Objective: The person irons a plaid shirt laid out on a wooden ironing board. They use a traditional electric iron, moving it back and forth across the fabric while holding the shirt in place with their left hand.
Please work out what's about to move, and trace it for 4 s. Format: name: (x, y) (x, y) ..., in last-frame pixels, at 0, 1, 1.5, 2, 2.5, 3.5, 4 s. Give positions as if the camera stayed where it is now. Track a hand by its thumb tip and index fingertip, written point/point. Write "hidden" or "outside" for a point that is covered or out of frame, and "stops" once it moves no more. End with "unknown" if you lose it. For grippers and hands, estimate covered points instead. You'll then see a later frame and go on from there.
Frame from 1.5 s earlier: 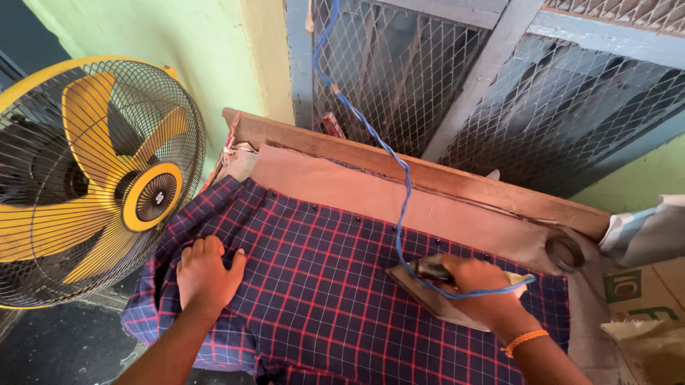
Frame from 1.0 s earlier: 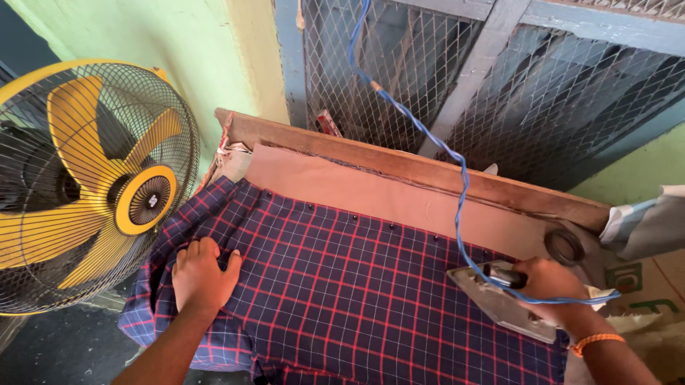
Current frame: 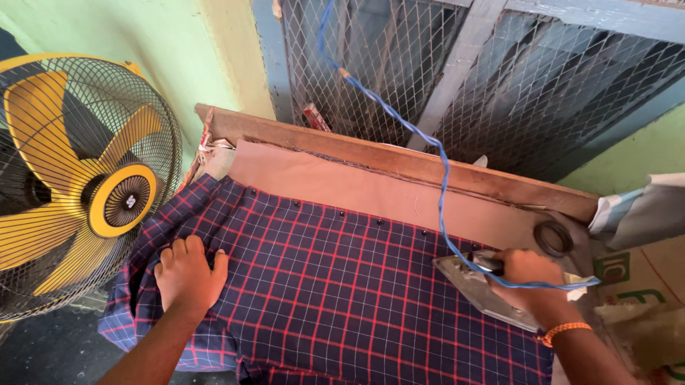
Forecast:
metal electric iron with blue cord: (500, 287) (434, 274) (392, 267) (356, 262) (333, 261) (325, 259) (323, 263)
right hand: (491, 274)/(495, 264) (408, 260)/(423, 252) (364, 259)/(380, 250) (329, 259)/(342, 248) (301, 261)/(314, 246) (297, 258)/(311, 248) (309, 257)/(317, 242)

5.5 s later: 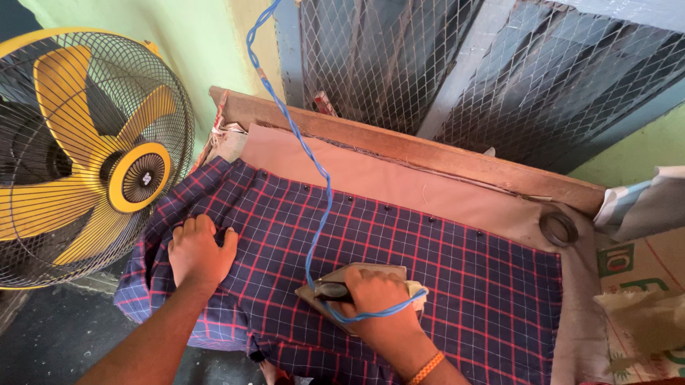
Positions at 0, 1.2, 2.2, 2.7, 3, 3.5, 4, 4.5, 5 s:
metal electric iron with blue cord: (360, 298) (490, 357) (436, 347) (378, 332) (355, 323) (350, 322) (350, 322) (358, 324) (358, 325)
left hand: (231, 231)/(212, 233) (234, 231)/(216, 232) (232, 231)/(212, 230) (211, 221)/(212, 235) (212, 219)/(211, 236) (232, 238)/(215, 235) (314, 328)/(313, 293) (370, 345)/(370, 301) (364, 345)/(372, 327)
right hand: (337, 297)/(352, 288) (471, 352)/(482, 341) (420, 347)/(428, 334) (367, 334)/(372, 320) (340, 326)/(349, 314) (374, 372)/(363, 352) (547, 348)/(581, 347) (535, 340)/(566, 340) (548, 336)/(560, 348)

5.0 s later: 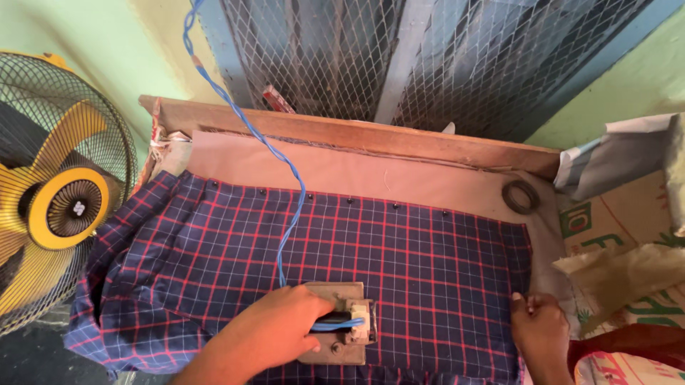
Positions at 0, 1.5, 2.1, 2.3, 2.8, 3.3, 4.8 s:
metal electric iron with blue cord: (316, 322) (304, 297) (306, 301) (309, 297) (317, 299) (357, 263) (357, 263)
navy and red plaid shirt: (302, 283) (316, 290) (313, 291) (324, 300) (329, 296) (339, 289) (312, 284)
left hand: (315, 343)/(323, 323) (317, 309)/(310, 304) (317, 311)/(309, 309) (319, 310)/(312, 306) (328, 311)/(326, 297) (164, 265)/(122, 236) (216, 205)/(221, 178)
right hand: (515, 296)/(529, 305) (573, 342)/(591, 349) (522, 242)/(529, 236) (545, 243)/(553, 241) (449, 256)/(457, 258) (323, 353)/(312, 308) (455, 263)/(445, 257)

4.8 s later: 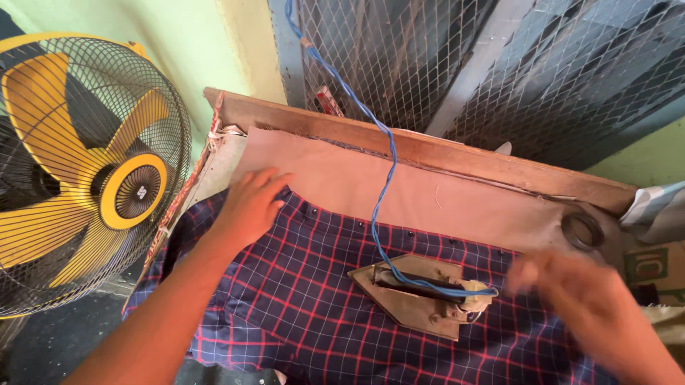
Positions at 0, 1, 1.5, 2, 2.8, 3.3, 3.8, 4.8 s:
metal electric iron with blue cord: (420, 294) (420, 294) (420, 294) (420, 294) (420, 294) (443, 286) (445, 290) (462, 291)
navy and red plaid shirt: (366, 296) (387, 297) (389, 294) (398, 287) (392, 288) (382, 291) (376, 296) (377, 299)
left hand: (279, 205)/(288, 179) (336, 166)/(329, 160) (323, 174)/(313, 149) (213, 230)/(199, 210) (197, 208)/(189, 196) (333, 334)/(312, 279) outside outside
right hand: (531, 298)/(518, 289) (580, 254)/(590, 275) (578, 252)/(594, 268) (530, 350)/(543, 344) (451, 335)/(455, 324) (434, 281)/(435, 264) (436, 280)/(433, 257) (453, 282)/(446, 255)

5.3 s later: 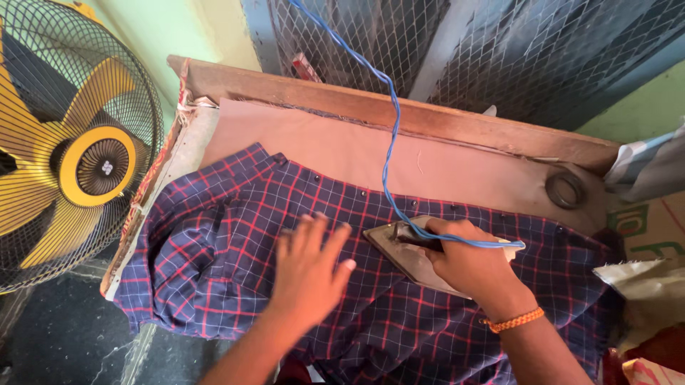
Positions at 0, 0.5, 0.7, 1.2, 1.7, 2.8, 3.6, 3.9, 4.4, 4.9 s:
metal electric iron with blue cord: (432, 253) (446, 262) (457, 277) (438, 288) (376, 297) (427, 265) (424, 262) stops
navy and red plaid shirt: (356, 273) (360, 273) (360, 269) (356, 266) (362, 271) (362, 271) (340, 266) (346, 268) (358, 269) (358, 269)
left hand: (351, 264)/(346, 232) (300, 176)/(294, 155) (287, 155)/(282, 152) (283, 148)/(277, 138) (293, 231)/(291, 194) (284, 227)/(280, 189) (286, 227)/(282, 189) (285, 225)/(281, 188) (282, 225)/(278, 188) (279, 224)/(275, 186)
right hand: (426, 248)/(422, 230) (441, 261)/(446, 251) (448, 274)/(449, 262) (428, 288)/(434, 281) (379, 306)/(377, 296) (425, 263)/(430, 247) outside outside outside (431, 284)/(443, 259)

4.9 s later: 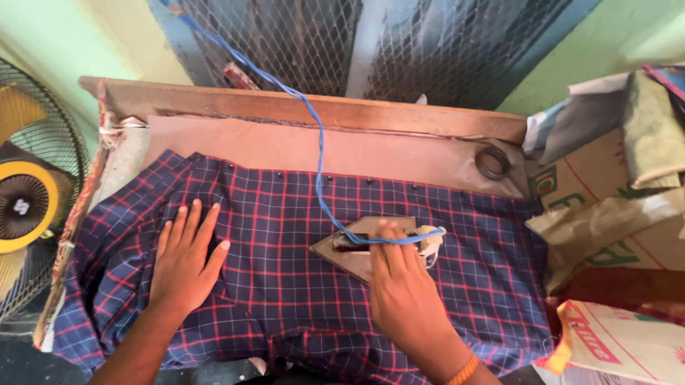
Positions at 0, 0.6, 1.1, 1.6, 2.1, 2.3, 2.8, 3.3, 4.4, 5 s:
metal electric iron with blue cord: (374, 249) (372, 263) (345, 289) (398, 312) (450, 324) (472, 325) (499, 315) (503, 283) (498, 237) (448, 223)
left hand: (226, 241)/(215, 204) (224, 239)/(203, 204) (223, 240)/(204, 204) (223, 240)/(205, 204) (226, 239)/(209, 202) (227, 240)/(210, 203) (229, 239)/(210, 203) (230, 239)/(212, 202) (225, 239)/(207, 201) (216, 235)/(197, 204)
right hand: (373, 271)/(380, 245) (345, 270)/(365, 256) (326, 305)/(336, 287) (387, 330)/(392, 306) (449, 334)/(461, 320) (476, 336)/(485, 323) (506, 316)/(507, 294) (506, 281)/(510, 264) (497, 218)/(504, 213) (441, 205)/(447, 203)

